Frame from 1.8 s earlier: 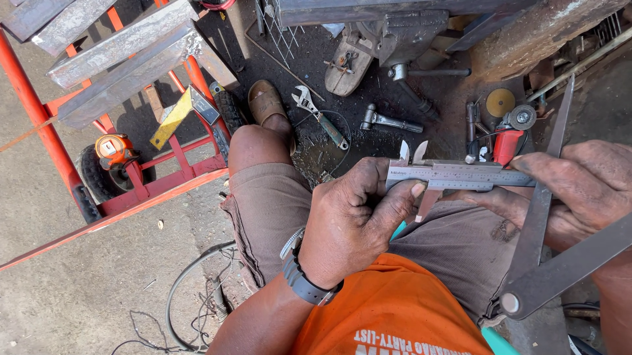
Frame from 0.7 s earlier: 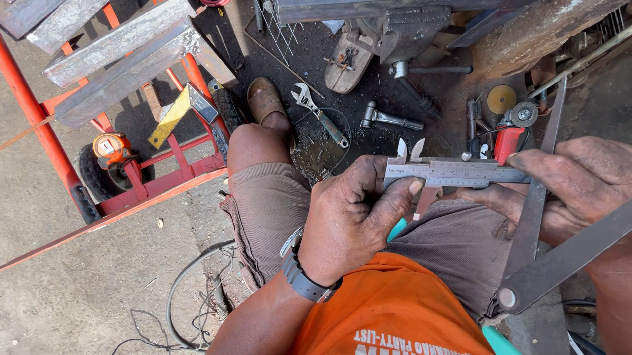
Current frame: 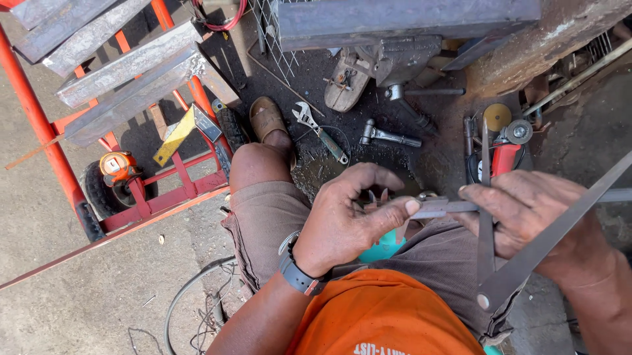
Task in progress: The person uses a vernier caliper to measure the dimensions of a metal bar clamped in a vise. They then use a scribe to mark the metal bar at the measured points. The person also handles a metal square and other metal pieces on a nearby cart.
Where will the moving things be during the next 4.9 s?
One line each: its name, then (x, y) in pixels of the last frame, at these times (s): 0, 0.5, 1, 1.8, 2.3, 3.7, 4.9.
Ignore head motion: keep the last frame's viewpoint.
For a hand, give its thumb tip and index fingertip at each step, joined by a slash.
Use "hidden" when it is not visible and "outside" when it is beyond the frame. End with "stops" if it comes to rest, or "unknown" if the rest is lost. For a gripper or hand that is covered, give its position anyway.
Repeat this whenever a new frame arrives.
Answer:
steel vernier caliper: (454, 207) (441, 215) (431, 181) (378, 73) (384, 77) (386, 65) (386, 63)
dark steel divider (scribe): (488, 227) (464, 224) (456, 189) (415, 157) (500, 142) (497, 54) outside
left hand: (412, 209)/(400, 191) (403, 211)/(404, 207) (402, 169)/(397, 169) (368, 67)/(376, 72) (389, 68)/(387, 60) (395, 60)/(394, 62) (396, 55)/(395, 57)
right hand: (457, 217)/(464, 197) (464, 217)/(449, 200) (438, 190)/(444, 172) (397, 144)/(409, 127) (493, 136)/(486, 122) (495, 55)/(475, 55) outside

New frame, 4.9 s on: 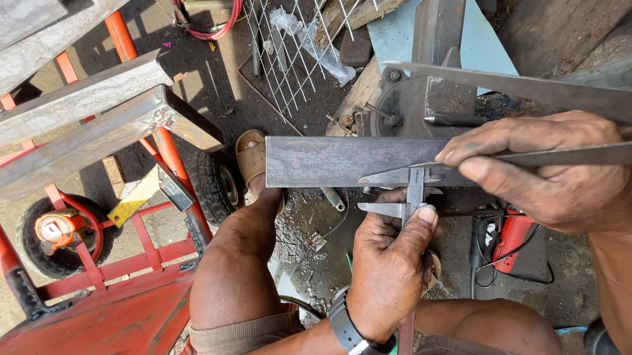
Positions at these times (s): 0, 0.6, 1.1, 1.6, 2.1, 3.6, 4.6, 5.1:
steel vernier caliper: (413, 212) (409, 213) (408, 214) (407, 213) (410, 213) (327, 211) stops
dark steel divider (scribe): (563, 156) (573, 165) (553, 161) (548, 157) (568, 162) (458, 159) (449, 163) (466, 164)
left hand: (429, 209)/(426, 205) (426, 209)/(424, 201) (424, 209)/(421, 205) (424, 209)/(421, 205) (426, 206)/(421, 203) (337, 204)/(347, 220) (337, 203)/(347, 215) (340, 203)/(347, 208)
right hand: (463, 163)/(451, 158) (495, 173)/(481, 166) (459, 167)/(444, 163) (448, 169)/(435, 162) (464, 161)/(453, 160) (371, 168)/(367, 157) (358, 166)/(355, 167) (361, 167)/(357, 167)

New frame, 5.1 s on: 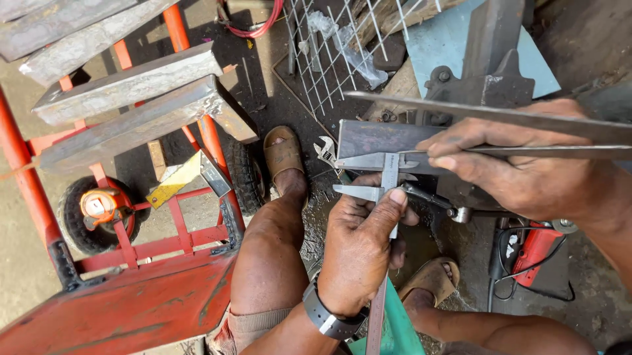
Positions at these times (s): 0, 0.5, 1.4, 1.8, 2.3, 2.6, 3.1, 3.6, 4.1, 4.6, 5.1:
steel vernier caliper: (386, 197) (388, 196) outside outside outside (279, 110) (380, 47) (394, 54) (400, 56) stops
dark steel divider (scribe): (553, 152) (540, 140) outside outside outside outside (498, 320) (478, 290) (475, 276) (512, 241) (484, 214)
left hand: (402, 191)/(406, 197) (399, 190)/(402, 192) outside outside outside (292, 114)/(289, 112) (389, 49)/(386, 46) (403, 73)/(408, 40) (411, 81)/(415, 50) stops
right hand: (438, 154)/(433, 154) (428, 154)/(418, 144) outside outside outside (550, 341)/(522, 299) (481, 319)/(457, 291) (462, 290)/(430, 290) (495, 301)/(466, 280) (449, 291)/(426, 237) (432, 195)/(432, 170)

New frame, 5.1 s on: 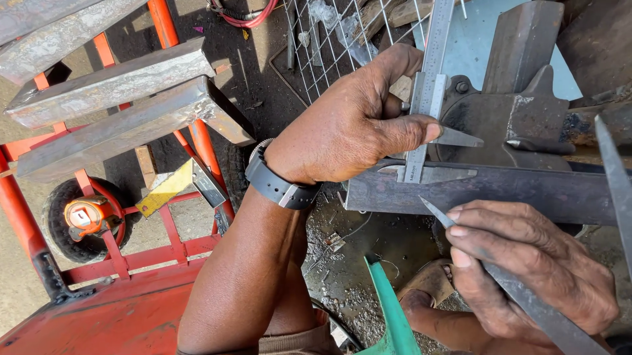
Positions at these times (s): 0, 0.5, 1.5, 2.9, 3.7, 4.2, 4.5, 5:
steel vernier caliper: (426, 96) (426, 96) (428, 94) (430, 99) (546, 85) (594, 99) outside outside
dark steel divider (scribe): (523, 298) (545, 277) (555, 264) (565, 267) outside outside outside outside
left hand: (438, 131)/(439, 86) (437, 131)/(441, 83) (436, 130)/(433, 94) (438, 132)/(435, 102) (564, 120)/(568, 75) (601, 135)/(618, 95) (618, 173)/outside outside
right hand: (458, 260)/(459, 234) (454, 233)/(445, 208) (470, 222)/(445, 207) (459, 217)/(441, 214) (612, 294)/(602, 279) (600, 298)/(596, 287) (592, 301)/(590, 289) (526, 326)/(631, 331)

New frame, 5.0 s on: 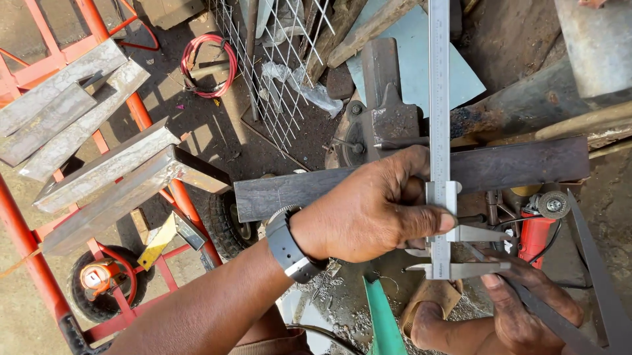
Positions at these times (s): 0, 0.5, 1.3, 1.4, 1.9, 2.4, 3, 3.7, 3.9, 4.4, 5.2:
steel vernier caliper: (440, 192) (407, 94) (355, 108) (352, 110) (356, 117) stops
dark steel divider (scribe): (543, 314) (546, 315) (530, 299) (531, 303) (531, 316) (480, 258) (480, 227) (486, 233) stops
left hand: (448, 220)/(445, 192) (418, 110)/(411, 88) (364, 136)/(357, 108) (361, 141)/(359, 107) (365, 154)/(352, 121) (366, 148)/(354, 116) (372, 146)/(349, 118) (371, 148)/(352, 118) (370, 147)/(348, 122) (368, 145)/(348, 128) (368, 148)/(341, 137)
right hand: (441, 298)/(493, 278) (496, 280)/(499, 267) (513, 279)/(478, 268) (514, 283)/(480, 271) (512, 299)/(490, 273) (424, 237)/(417, 221) (419, 211)/(406, 199) (423, 212)/(412, 202) (426, 211)/(417, 201) (430, 211)/(422, 201) (421, 205)/(414, 200)

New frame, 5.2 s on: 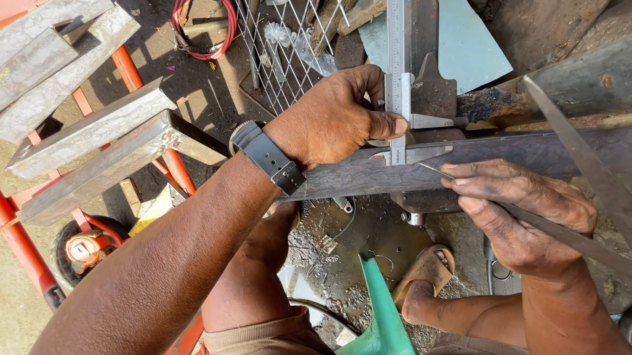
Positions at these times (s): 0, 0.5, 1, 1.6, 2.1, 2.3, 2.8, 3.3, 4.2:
dark steel divider (scribe): (548, 228) (545, 224) (543, 162) (498, 184) (510, 184) (484, 184) (490, 166) (477, 162) (563, 285)
left hand: (405, 127)/(376, 113) (404, 130)/(388, 121) (406, 131)/(374, 123) (408, 125)/(385, 122) (407, 123)/(368, 120) (407, 124)/(371, 121) (410, 118)/(393, 92) (407, 117)/(396, 79) (417, 112)/(387, 103)
right hand: (469, 195)/(459, 189) (465, 203)/(454, 189) (463, 102)/(455, 88) (464, 116)/(453, 102) (475, 128)/(472, 97) (466, 128)/(466, 101) (438, 128)/(445, 107) (433, 130)/(446, 106) (561, 253)/(565, 216)

